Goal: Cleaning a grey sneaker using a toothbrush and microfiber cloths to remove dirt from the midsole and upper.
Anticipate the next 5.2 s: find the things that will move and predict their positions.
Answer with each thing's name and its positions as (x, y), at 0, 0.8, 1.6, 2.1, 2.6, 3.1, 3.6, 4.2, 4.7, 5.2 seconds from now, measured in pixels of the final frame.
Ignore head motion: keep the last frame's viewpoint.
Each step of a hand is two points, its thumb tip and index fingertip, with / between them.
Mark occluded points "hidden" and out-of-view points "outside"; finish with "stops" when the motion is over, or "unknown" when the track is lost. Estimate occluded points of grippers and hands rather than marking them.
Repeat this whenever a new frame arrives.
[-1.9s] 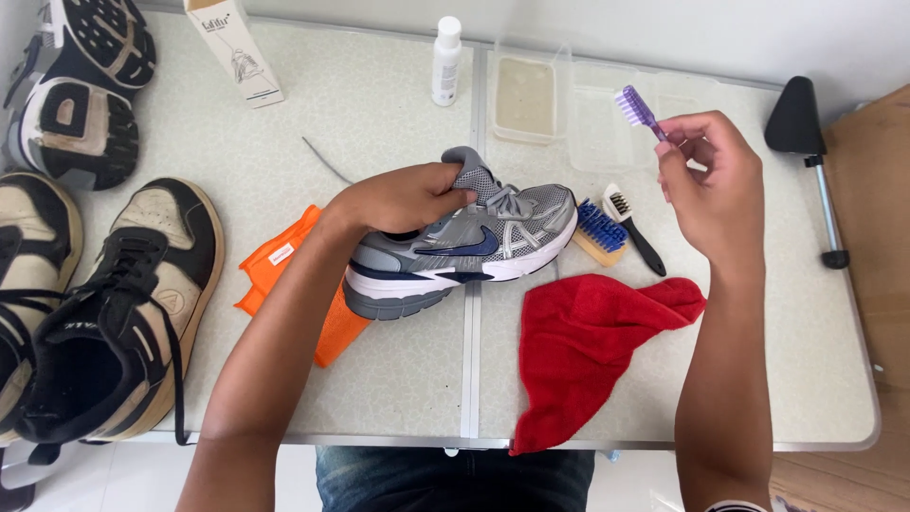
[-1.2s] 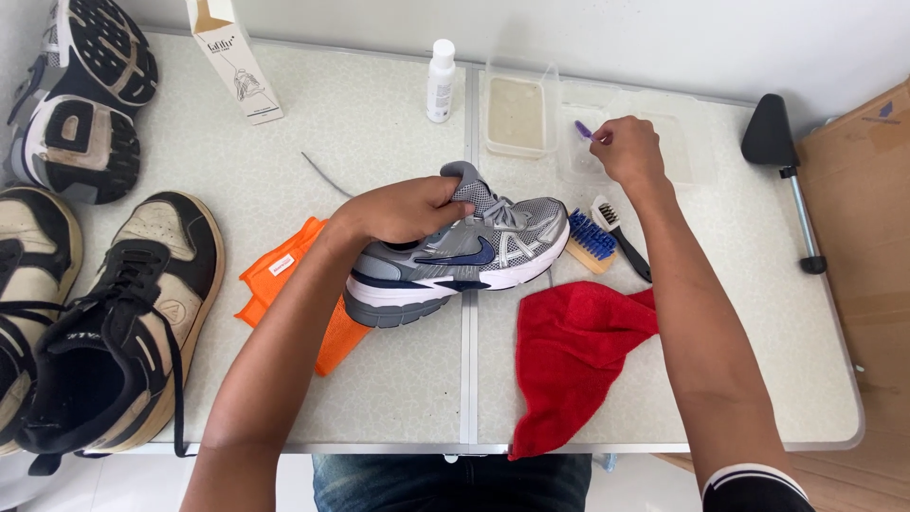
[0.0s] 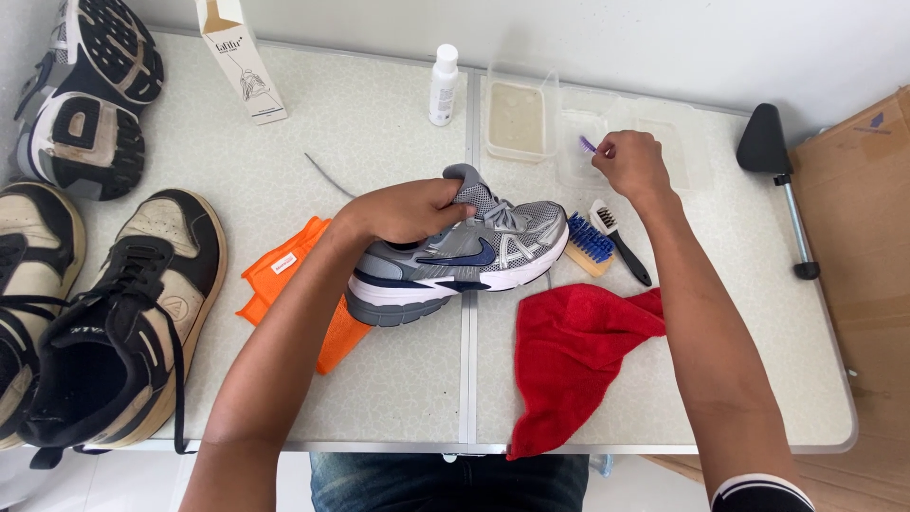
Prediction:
grey sneaker with navy swoosh: (459, 253) (459, 253) (459, 252) (460, 251) (460, 249) (460, 250) (460, 220) (464, 206) (473, 203) (476, 200)
purple toothbrush: (600, 152) (613, 142) (615, 181) (585, 326) (573, 355) (589, 310) (503, 288) (447, 306) (469, 292) (511, 258)
left hand: (462, 207)/(456, 222) (461, 208)/(458, 221) (458, 207)/(464, 214) (472, 210)/(441, 217) (472, 208)/(441, 217) (472, 208)/(441, 216) (452, 177)/(450, 190) (447, 161)/(445, 163) (453, 167)/(450, 171) (453, 163)/(453, 168)
right hand: (601, 155)/(601, 152) (613, 145)/(612, 142) (614, 188)/(615, 179) (585, 338)/(582, 323) (569, 370)/(565, 354) (590, 322)/(586, 303) (501, 291)/(490, 272) (453, 313)/(438, 306) (478, 292)/(462, 288) (517, 260)/(503, 251)

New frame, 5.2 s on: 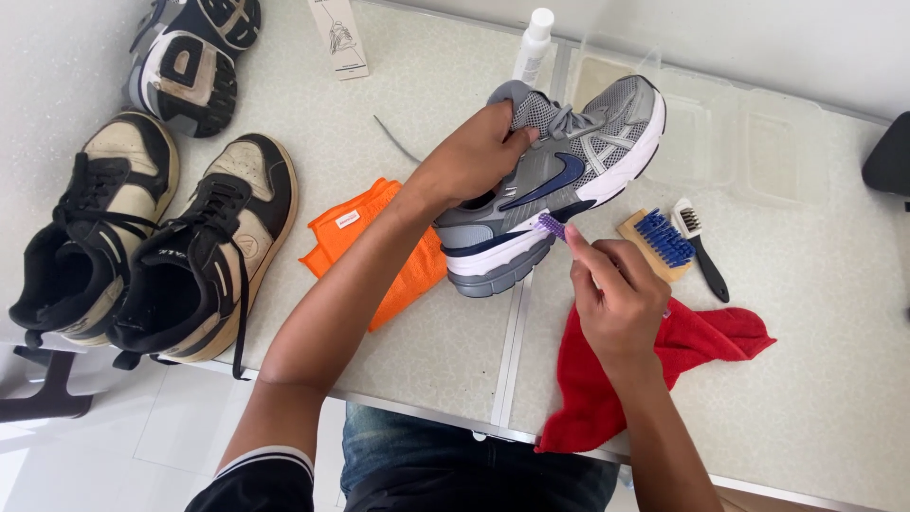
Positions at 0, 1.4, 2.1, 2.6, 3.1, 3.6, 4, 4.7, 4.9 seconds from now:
grey sneaker with navy swoosh: (547, 179) (558, 167) (552, 159) (561, 160) (566, 175) (558, 175) (551, 173) (567, 165) (571, 164)
purple toothbrush: (577, 245) (528, 279) (536, 275) (541, 276) (612, 241) (645, 248) (661, 249) (658, 254) (653, 255)
left hand: (530, 136)/(528, 142) (552, 135)/(544, 129) (538, 123)/(546, 110) (546, 129)/(555, 111) (558, 137)/(537, 142) (547, 133)/(542, 145) (543, 128)/(531, 147) (523, 122)/(508, 125) (525, 122)/(535, 124)
right hand: (583, 248)/(570, 236) (524, 284)/(521, 270) (532, 281)/(526, 268) (531, 277)/(526, 265) (610, 242)/(610, 227) (641, 255)/(650, 242) (665, 258)/(677, 242) (659, 264)/(671, 249) (654, 266)/(668, 249)

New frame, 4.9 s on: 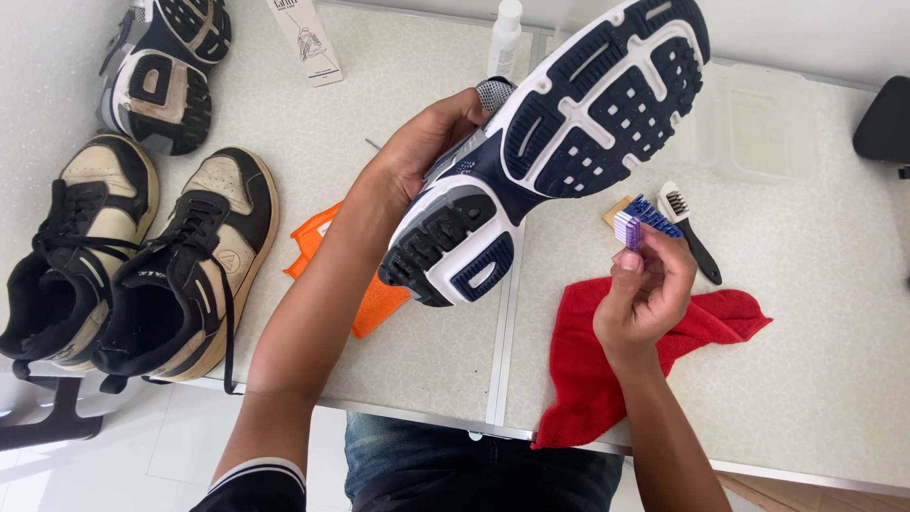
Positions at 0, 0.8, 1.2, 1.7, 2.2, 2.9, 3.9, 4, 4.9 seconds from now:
grey sneaker with navy swoosh: (540, 156) (556, 155) (551, 151) (574, 152) (581, 151) (585, 152) (555, 164) (554, 167) (578, 172)
purple toothbrush: (631, 243) (657, 236) (600, 240) (590, 235) (596, 236) (603, 238) (607, 197) (606, 197) (602, 237)
left hand: (490, 118)/(500, 119) (523, 111)/(544, 96) (537, 117)/(529, 95) (545, 128)/(556, 114) (541, 131)/(554, 114) (539, 130)/(540, 113) (556, 257)/(537, 218) (559, 243)/(539, 211) (550, 187)/(579, 143)
right hand: (633, 255)/(646, 236) (651, 238)/(639, 218) (599, 251)/(584, 202) (556, 273)/(569, 206) (542, 276)/(576, 205) (549, 276)/(578, 221) (631, 229)/(565, 197) (628, 225)/(561, 199) (606, 260)/(573, 207)

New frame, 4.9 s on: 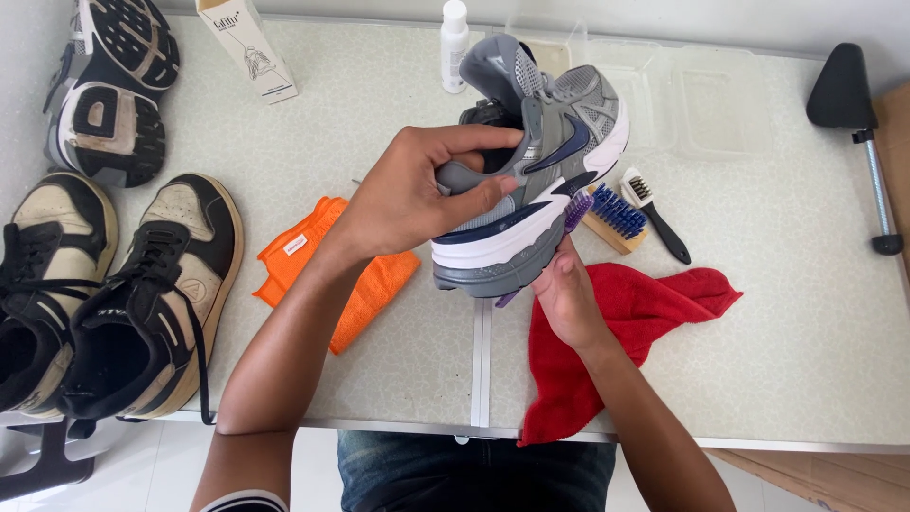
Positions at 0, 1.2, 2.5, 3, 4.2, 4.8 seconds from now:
grey sneaker with navy swoosh: (529, 171) (501, 155) (530, 154) (539, 163) (498, 156) (539, 162)
purple toothbrush: (563, 232) (563, 221) (547, 254) (600, 199) (571, 223) (628, 199)
left hand: (497, 190)/(521, 144) (499, 177)/(521, 107) (514, 194)/(539, 142) (509, 189)/(534, 140) (502, 170)/(526, 114) (454, 149)/(473, 95)
right hand: (567, 255)/(534, 204) (551, 226)/(577, 229) (526, 274)/(553, 257) (592, 205)/(611, 217) (567, 232)/(580, 238) (635, 203)/(609, 205)

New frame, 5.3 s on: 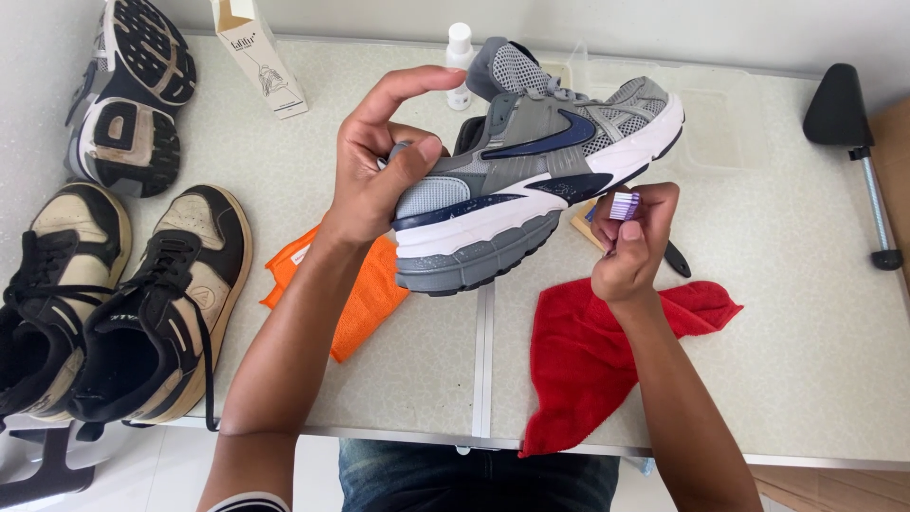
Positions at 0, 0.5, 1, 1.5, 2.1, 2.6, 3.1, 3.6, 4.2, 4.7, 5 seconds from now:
grey sneaker with navy swoosh: (529, 164) (525, 168) (531, 175) (552, 190) (533, 167) (529, 160) (526, 165) (529, 162) stops
purple toothbrush: (620, 220) (622, 216) (633, 233) (675, 239) (601, 209) (583, 196) (538, 232) (568, 202) (541, 229) stops
left hand: (437, 143)/(456, 82) (444, 145)/(464, 84) (436, 155)/(460, 97) (431, 182)/(463, 154) (483, 176)/(517, 148) (480, 163)/(514, 143) (479, 167)/(511, 149) (485, 172)/(510, 163) (477, 167)/(498, 163) (489, 178)/(512, 177) (487, 177)/(511, 172)
right hand: (629, 218)/(624, 210) (630, 217)/(635, 209) (645, 235)/(654, 224) (676, 241)/(685, 232) (602, 209)/(602, 207) (573, 194)/(585, 216) (513, 238)/(540, 248) (555, 204)/(575, 220) (522, 232)/(548, 246) (514, 236)/(545, 248) (514, 237)/(546, 251)

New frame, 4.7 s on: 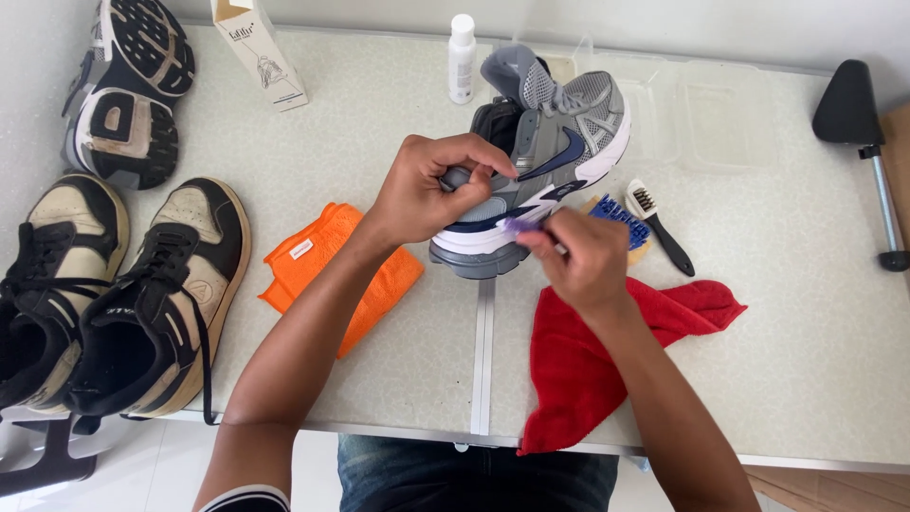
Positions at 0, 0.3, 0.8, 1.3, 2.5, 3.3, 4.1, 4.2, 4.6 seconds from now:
grey sneaker with navy swoosh: (529, 159) (531, 153) (528, 155) (518, 144) (484, 147) (483, 155) (480, 158) (474, 158) (509, 159)
purple toothbrush: (539, 229) (541, 231) (529, 242) (561, 211) (556, 235) (535, 255) (543, 246) (560, 234) (584, 218)
left hand: (492, 174)/(516, 173) (490, 172)/(514, 168) (495, 172)/(519, 170) (500, 175)/(520, 173) (497, 172)/(521, 160) (498, 172)/(520, 151) (499, 163)/(511, 128) (497, 162)/(510, 123) (498, 161)/(516, 113)
right hand: (517, 234)/(548, 246) (517, 234)/(549, 249) (506, 244)/(539, 254) (541, 214)/(570, 229) (529, 246)/(564, 250) (502, 267)/(538, 265) (507, 261)/(551, 259) (527, 245)/(568, 247) (564, 221)/(588, 236)

